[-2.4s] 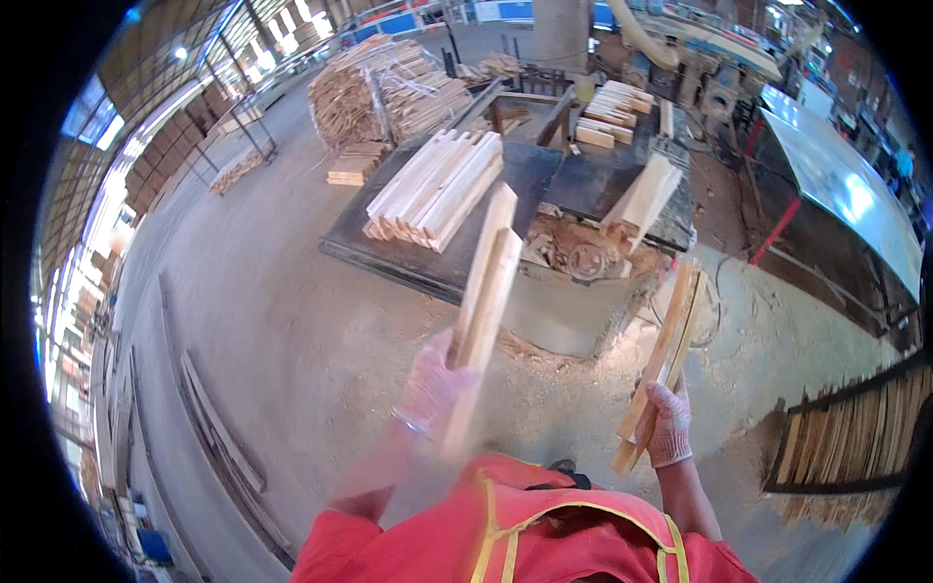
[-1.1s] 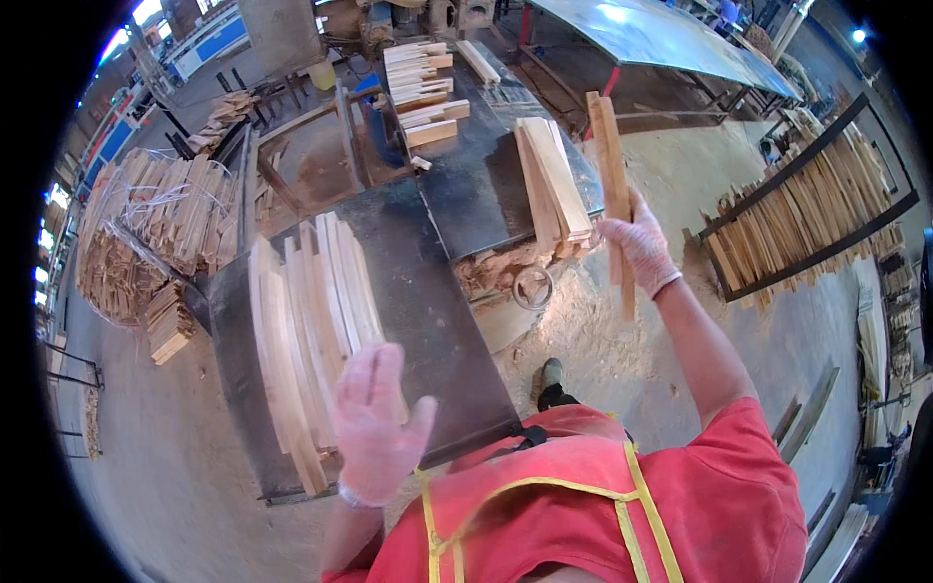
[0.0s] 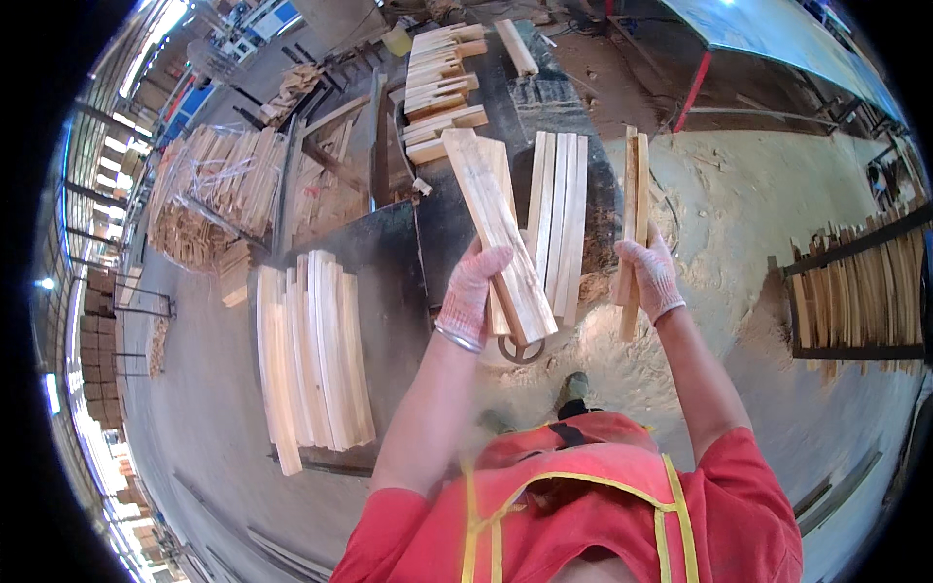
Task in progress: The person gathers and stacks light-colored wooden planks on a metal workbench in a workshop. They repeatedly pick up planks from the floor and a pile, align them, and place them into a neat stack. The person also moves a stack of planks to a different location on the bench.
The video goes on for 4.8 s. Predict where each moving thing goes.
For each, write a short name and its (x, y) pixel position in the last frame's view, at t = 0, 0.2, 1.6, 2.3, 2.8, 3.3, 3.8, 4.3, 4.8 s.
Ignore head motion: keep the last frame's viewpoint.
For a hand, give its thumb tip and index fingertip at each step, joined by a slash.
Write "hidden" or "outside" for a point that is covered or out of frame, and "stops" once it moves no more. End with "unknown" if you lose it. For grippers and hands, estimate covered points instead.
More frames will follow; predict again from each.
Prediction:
bunch of brown planks: (634, 230) (626, 228) (593, 231) (593, 227) (591, 228) (589, 248) (586, 224) stops
small bunch of cream planks: (499, 233) (488, 237) (520, 229) (492, 236) (504, 230) (605, 214) (611, 199) (616, 198) (613, 184)
bunch of whitish planks: (558, 222) (558, 222) (558, 222) (558, 222) (558, 222) (558, 222) (549, 216) (483, 233) (469, 261)
left hand: (507, 252)/(512, 230) (500, 245)/(499, 229) (536, 255)/(490, 219) (468, 251)/(516, 243) (487, 246)/(524, 245) (566, 268)/(580, 241) (566, 289)/(515, 240) (448, 285)/(502, 259) (453, 322)/(435, 287)
right hand: (620, 247)/(633, 217) (612, 243)/(622, 215) (576, 246)/(603, 226) (573, 248)/(611, 219) (570, 250)/(611, 221) (619, 247)/(622, 211) (582, 241)/(615, 202) (581, 246)/(616, 203) (586, 236)/(618, 185)

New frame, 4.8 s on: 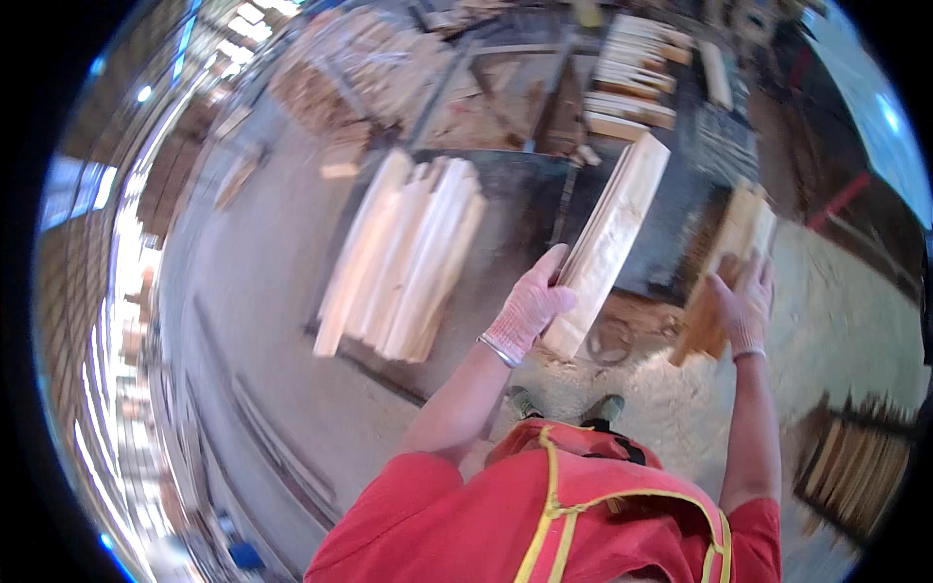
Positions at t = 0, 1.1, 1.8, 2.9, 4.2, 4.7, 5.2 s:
bunch of brown planks: (719, 274) (684, 278) (484, 278) hidden (486, 286) (493, 260) (573, 296)
small bunch of cream planks: (755, 248) (709, 236) (507, 253) hidden (512, 279) hidden hidden
bunch of whitish planks: (608, 245) (434, 263) (434, 263) (434, 263) (434, 263) hidden hidden
large stack of pale planks: (404, 258) (404, 258) (404, 258) (404, 258) (404, 258) (458, 240) (515, 273)
left hand: (570, 293)/(564, 252) (395, 319)/(363, 265) (393, 301)/(368, 257) (360, 298)/(338, 255) (355, 284)/(337, 254) (397, 241)/(406, 241) (413, 261)/(431, 266)
right hand: (712, 280)/(758, 251) (679, 286)/(725, 252) (460, 307)/(496, 271) (739, 273)/(729, 272) (498, 278)/(526, 259) (492, 288)/(525, 264) (552, 321)/(566, 306)

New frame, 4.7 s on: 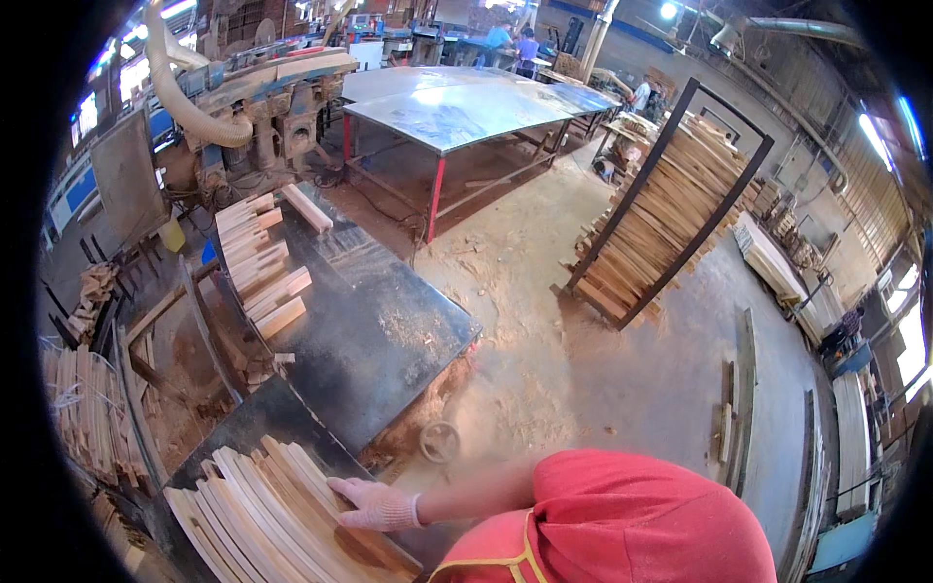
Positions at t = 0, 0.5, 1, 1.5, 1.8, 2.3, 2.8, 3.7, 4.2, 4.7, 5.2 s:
bunch of brown planks: (313, 503) (379, 457) (441, 370) (531, 249) (541, 197) (545, 141) (547, 118) (582, 110) (590, 108) (597, 108) (585, 102)
large stack of pale planks: (277, 522) (336, 492) (402, 392) (500, 255) (510, 194) (519, 132) (529, 109) (568, 102) (577, 100) (587, 101) (577, 96)
left hand: (246, 576)/(247, 570) (278, 574)/(287, 565) (334, 486)/(326, 479) (437, 259)/(441, 266) (457, 188)/(465, 197) (489, 116)/(493, 125) (505, 97)/(507, 104) (549, 92)/(550, 97) (560, 90)/(561, 95) (574, 93)/(574, 98) (565, 89)/(566, 93)
right hand: (342, 518)/(331, 479) (401, 478)/(387, 465) (477, 390)/(455, 380) (550, 257)/(534, 256) (549, 203)/(538, 204) (548, 145)/(541, 147) (550, 119)/(543, 119) (584, 109)/(580, 110) (591, 108)/(589, 111) (599, 107)/(596, 110) (587, 103)/(584, 104)

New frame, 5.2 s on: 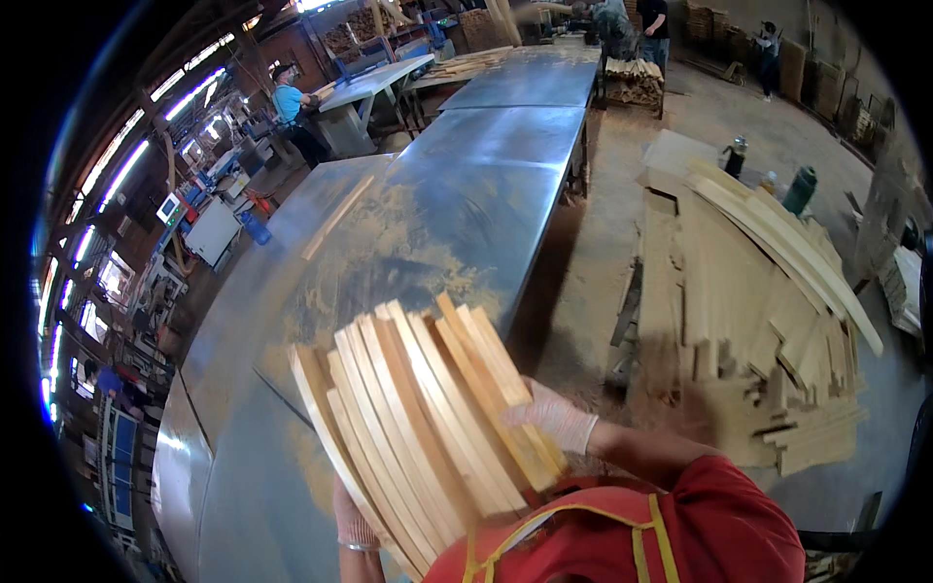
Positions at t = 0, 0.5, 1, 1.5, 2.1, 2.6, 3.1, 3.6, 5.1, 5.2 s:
bunch of brown planks: (493, 386) (419, 350) (434, 256) (469, 196) (485, 165) (453, 130) hidden hidden hidden hidden
large stack of pale planks: (423, 426) (363, 382) (388, 285) (437, 214) (461, 175) (438, 146) (434, 137) (434, 137) hidden hidden
left hand: (340, 457)/(367, 444) (294, 421)/(318, 418) (333, 324)/(354, 325) (386, 245)/(402, 246) (423, 201)/(432, 204) (403, 168)/(403, 177) (426, 190)/(426, 197) (484, 165)/(475, 175) (635, 59)/(634, 59) (643, 61)/(643, 59)
right hand: (501, 419)/(498, 386) (426, 370)/(424, 359) (445, 271)/(439, 268) (479, 202)/(475, 210) (490, 164)/(491, 171) (447, 126)/(448, 130) (489, 120)/(486, 121) (562, 66)/(559, 65) outside outside

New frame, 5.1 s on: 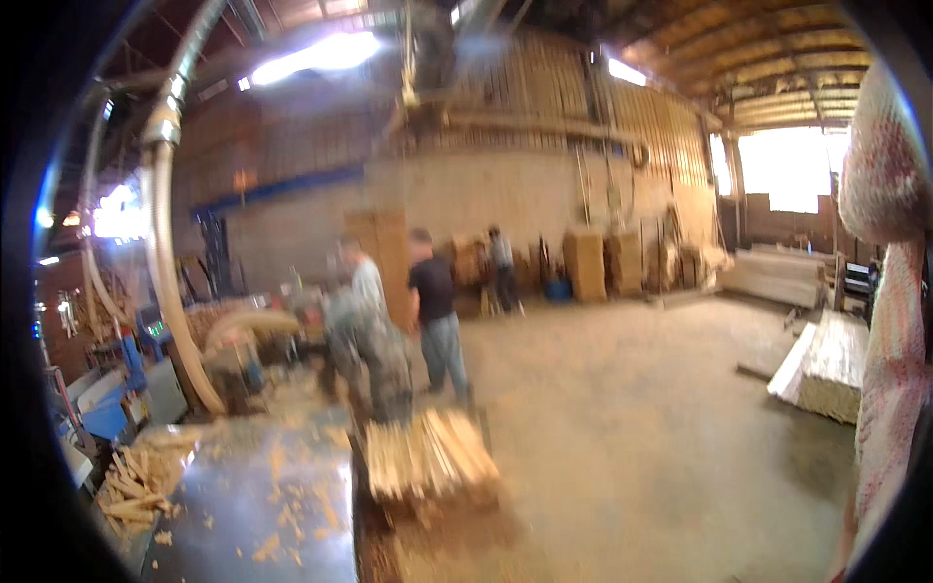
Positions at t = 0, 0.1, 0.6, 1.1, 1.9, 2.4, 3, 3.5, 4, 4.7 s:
wide pale plank: hidden hidden (460, 446) (460, 446) (460, 446) (437, 434) (374, 447) (374, 438) stops
yellowish wooden plank: hidden hidden (421, 449) (421, 449) (421, 449) (421, 449) (421, 449) (421, 442) (443, 451) (421, 432)
tan wooden planks: hidden hidden hidden (467, 451) (467, 451) (467, 451) (467, 451) (467, 451) (459, 457) (437, 426)
left hand: outside outside (524, 569)/(509, 555) (472, 501)/(466, 504) (458, 474)/(439, 480) (455, 451)/(447, 456) (385, 480)/(370, 471) (429, 468)/(412, 466) (461, 471)/(450, 473) (434, 447)/(422, 454)
right hand: (621, 378)/(643, 234) (626, 358)/(648, 242) (614, 312)/(616, 258) (602, 459)/(601, 450) (499, 453)/(496, 454) (446, 440)/(449, 444) (456, 453)/(465, 442) (469, 447)/(486, 437) (468, 457)/(478, 448) (435, 442)/(435, 442)

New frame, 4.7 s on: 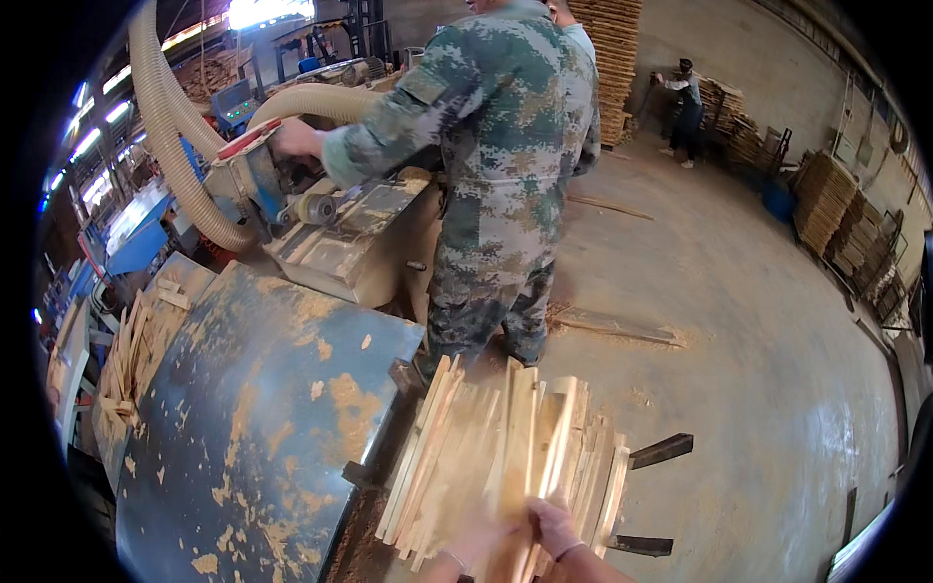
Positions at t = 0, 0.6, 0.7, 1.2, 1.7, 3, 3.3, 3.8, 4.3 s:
yellowish wooden plank: (516, 459) (467, 466) (467, 465) (449, 461) (440, 444) hidden hidden hidden hidden
tan wooden planks: (554, 459) (500, 471) (491, 468) (472, 463) (455, 453) hidden hidden hidden hidden
narrow pale plank: (612, 498) (612, 498) (612, 498) (612, 498) (612, 498) (603, 515) (591, 513) (594, 507) (482, 470)
left hand: (515, 525)/(493, 501) (467, 517)/(442, 496) (469, 520)/(440, 498) (451, 506)/(429, 488) (440, 519)/(422, 484) (472, 547)/(467, 512) (534, 582)/(538, 550) (547, 572)/(549, 540) (481, 541)/(457, 505)
right hand: (527, 504)/(530, 493) (487, 515)/(486, 511) (477, 514)/(476, 508) (450, 494)/(467, 477) (524, 509)/(550, 486) (590, 504)/(627, 499) (584, 500)/(592, 490) (576, 505)/(609, 482) (486, 474)/(513, 455)

